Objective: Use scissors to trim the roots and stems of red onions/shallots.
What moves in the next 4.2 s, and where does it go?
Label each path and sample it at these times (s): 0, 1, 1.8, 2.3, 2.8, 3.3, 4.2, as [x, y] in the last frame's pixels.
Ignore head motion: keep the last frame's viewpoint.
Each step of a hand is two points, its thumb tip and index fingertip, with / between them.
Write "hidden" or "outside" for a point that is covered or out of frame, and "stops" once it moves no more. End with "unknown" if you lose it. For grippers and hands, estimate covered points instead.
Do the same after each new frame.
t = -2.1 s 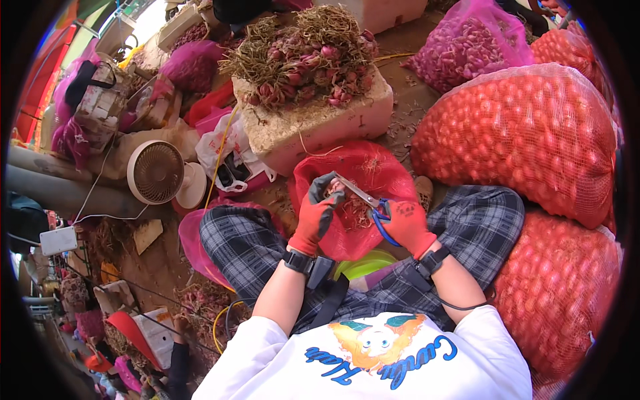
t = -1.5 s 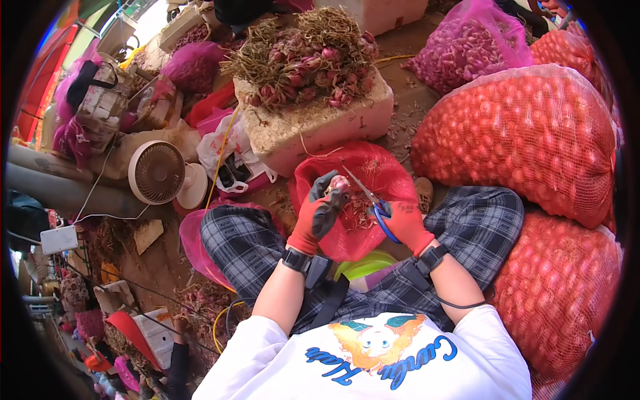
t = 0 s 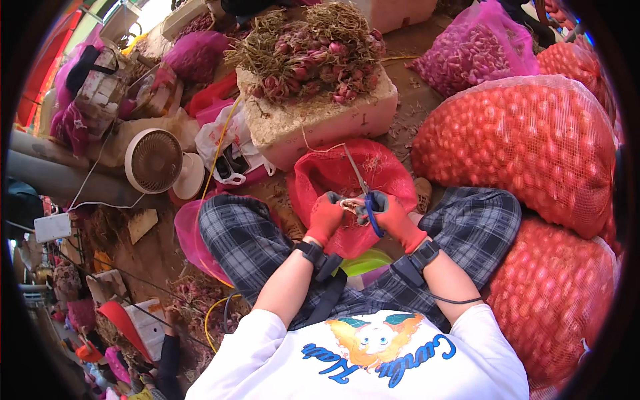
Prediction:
blue-handled scissors: [365, 190] [368, 182] [381, 175] [371, 187] [369, 190] [370, 194] [383, 183]
small shallot cluster: [349, 205] [354, 203] [352, 191] [361, 200] [329, 189] [337, 181] [243, 193]
left hand: [339, 203]/[341, 205] [362, 215]/[363, 208] [343, 191]/[345, 187] [360, 200]/[365, 193] [325, 179]/[333, 176] [335, 183]/[339, 185] [250, 189]/[254, 186]
right hand: [360, 215]/[359, 203] [364, 201]/[365, 195] [380, 190]/[371, 189] [372, 201]/[369, 199] [362, 211]/[384, 186] [367, 211]/[377, 199] [380, 201]/[387, 191]

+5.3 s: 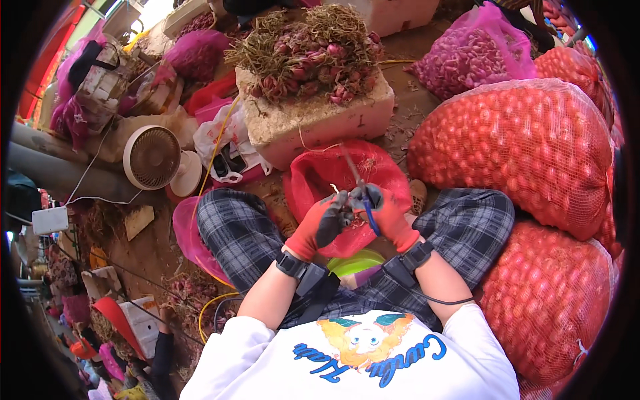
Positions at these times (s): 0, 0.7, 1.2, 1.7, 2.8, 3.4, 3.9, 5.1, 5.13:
blue-handled scissors: [362, 190] [364, 188] [385, 179] [359, 199] [360, 203] [358, 197] [361, 196] [363, 203] [363, 203]
small shallot cluster: [345, 203] [353, 201] [340, 190] [327, 188] [325, 187] [326, 181] [325, 182] [318, 184] [318, 184]
left hand: [343, 196]/[352, 196] [352, 208]/[355, 196] [335, 189]/[340, 181] [322, 186]/[327, 181] [322, 189]/[323, 180] [327, 189]/[322, 178] [320, 185]/[318, 181] [307, 179]/[311, 181] [308, 179]/[312, 181]
right hand: [354, 205]/[355, 196] [362, 198]/[361, 189] [376, 186]/[378, 180] [351, 217]/[373, 198] [359, 214]/[373, 207] [353, 215]/[373, 197] [355, 212]/[374, 199] [362, 215]/[376, 208] [362, 215]/[376, 207]

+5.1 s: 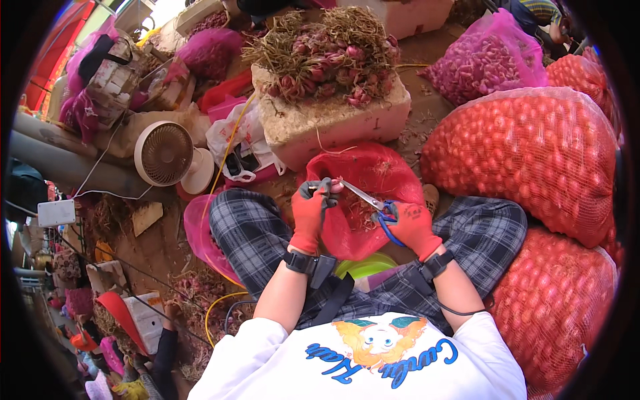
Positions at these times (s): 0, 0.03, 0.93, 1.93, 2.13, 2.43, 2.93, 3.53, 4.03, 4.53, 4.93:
blue-handled scissors: [378, 206] [378, 206] [399, 188] [404, 201] [402, 197] [406, 192] [387, 192] [385, 201] [394, 195] [404, 167] [406, 171]
small shallot cluster: [335, 186] [335, 186] [200, 212] hidden hidden hidden hidden hidden hidden hidden hidden
shallot with dry stem: hidden hidden hidden hidden hidden [308, 87] [364, 184] [326, 177] [352, 220] [343, 184] [338, 161]
red mesh scrap bag: [363, 200] [363, 200] [363, 200] [363, 200] [363, 200] [363, 200] [363, 200] [353, 185] [357, 191] [360, 194] [364, 192]
left hand: [324, 180]/[328, 182] [325, 181]/[328, 182] [193, 214]/[199, 215] [355, 135]/[341, 132] [342, 94]/[328, 82] [319, 111]/[310, 89] [358, 174]/[359, 173] [321, 168]/[320, 168] [348, 214]/[351, 210] [341, 180]/[344, 174] [329, 155]/[329, 152]
right hand: [377, 219]/[391, 212] [377, 219]/[391, 211] [398, 198]/[414, 195] [407, 202]/[421, 198] [411, 212]/[423, 205] [412, 206]/[425, 199] [390, 199]/[401, 193] [392, 204]/[402, 195] [395, 196]/[408, 189] [408, 175]/[423, 172] [405, 180]/[418, 177]

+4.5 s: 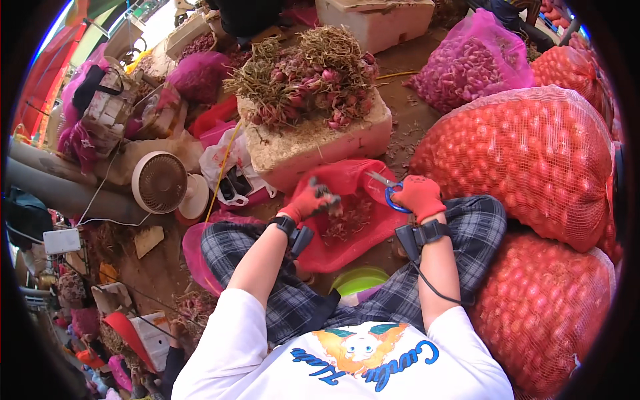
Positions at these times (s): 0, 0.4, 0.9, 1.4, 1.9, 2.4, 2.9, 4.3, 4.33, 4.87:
blue-handled scissors: [390, 185] [393, 188] [375, 195] [382, 190] [379, 191] [370, 203] [377, 198] [366, 224] [366, 224] [376, 204]
shallot with dry stem: [333, 204] [326, 182] [344, 211] [355, 223] [344, 219] [352, 226] [354, 227] [330, 216] [330, 217] [352, 219]
left hand: [330, 201]/[333, 194] [318, 177]/[317, 174] [338, 211]/[343, 198] [353, 231]/[358, 226] [339, 222]/[342, 220] [349, 223]/[353, 230] [346, 226]/[349, 233] [327, 210]/[334, 213] [328, 210]/[335, 213] [352, 228]/[352, 212]
right hand: [394, 193]/[409, 189] [391, 197]/[405, 193] [370, 212]/[371, 210] [373, 209]/[371, 202] [375, 206]/[379, 200] [360, 223]/[360, 211] [366, 215]/[369, 209] [362, 241]/[372, 231] [363, 241]/[371, 231] [363, 227]/[361, 215]

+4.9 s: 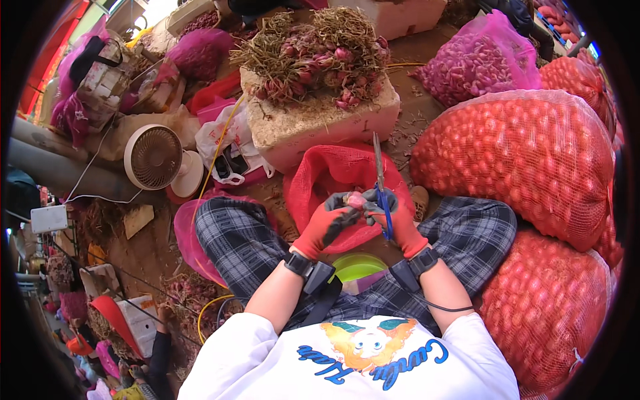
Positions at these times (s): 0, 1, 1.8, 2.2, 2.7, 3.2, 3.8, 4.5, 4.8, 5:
blue-handled scissors: [381, 187] [366, 195] [374, 209] [369, 216] [362, 218] [373, 202] [367, 210] stops
shallot with dry stem: [355, 201] [337, 197] [326, 199] [328, 189] [323, 185] [330, 181] [339, 195] [334, 191] stops
left hand: [354, 211]/[355, 194] [328, 188]/[344, 190] [319, 184]/[336, 193] [316, 176]/[340, 180] [308, 177]/[327, 170] [326, 185]/[329, 170] [340, 201]/[343, 191] [330, 190]/[334, 181] stops
right hand: [366, 210]/[365, 198] [358, 213]/[364, 202] [381, 225]/[391, 206] [369, 230]/[375, 225] [363, 234]/[365, 230] [367, 226]/[383, 206] [367, 223]/[381, 215] [367, 226]/[381, 216] [370, 222]/[387, 206] [372, 221]/[388, 210]

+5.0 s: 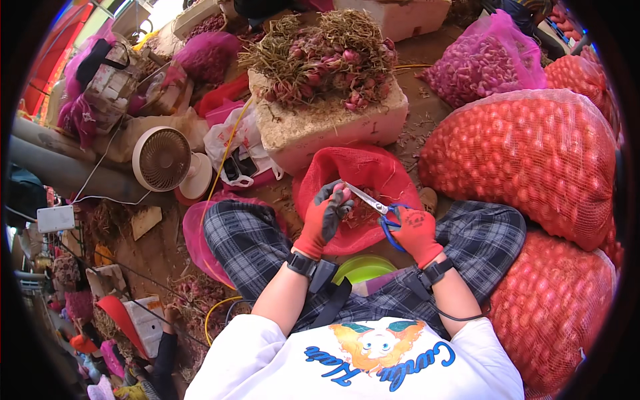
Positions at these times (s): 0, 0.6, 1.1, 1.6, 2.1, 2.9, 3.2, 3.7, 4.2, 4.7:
blue-handled scissors: [381, 209] [376, 211] [378, 209] [380, 207] [386, 196] [395, 184] [389, 184] [432, 161] [381, 179] [377, 209]
small shallot with stem: hidden hidden hidden hidden hidden [348, 107] [320, 111] [327, 110] [356, 191] [347, 194]
left hand: [336, 190]/[341, 182] [344, 199]/[343, 182] [342, 198]/[341, 181] [335, 191]/[339, 183] [199, 234]/[199, 232] [344, 112]/[338, 99] [326, 115]/[319, 106] [331, 110]/[328, 105] [352, 195]/[357, 182] [338, 193]/[345, 186]
right hand: [382, 223]/[397, 211] [373, 229]/[388, 219] [374, 225]/[388, 216] [380, 221]/[395, 210] [378, 211]/[397, 200] [394, 199]/[413, 191] [386, 201]/[405, 191] [423, 171]/[436, 171] [376, 193]/[372, 189] [373, 227]/[385, 213]

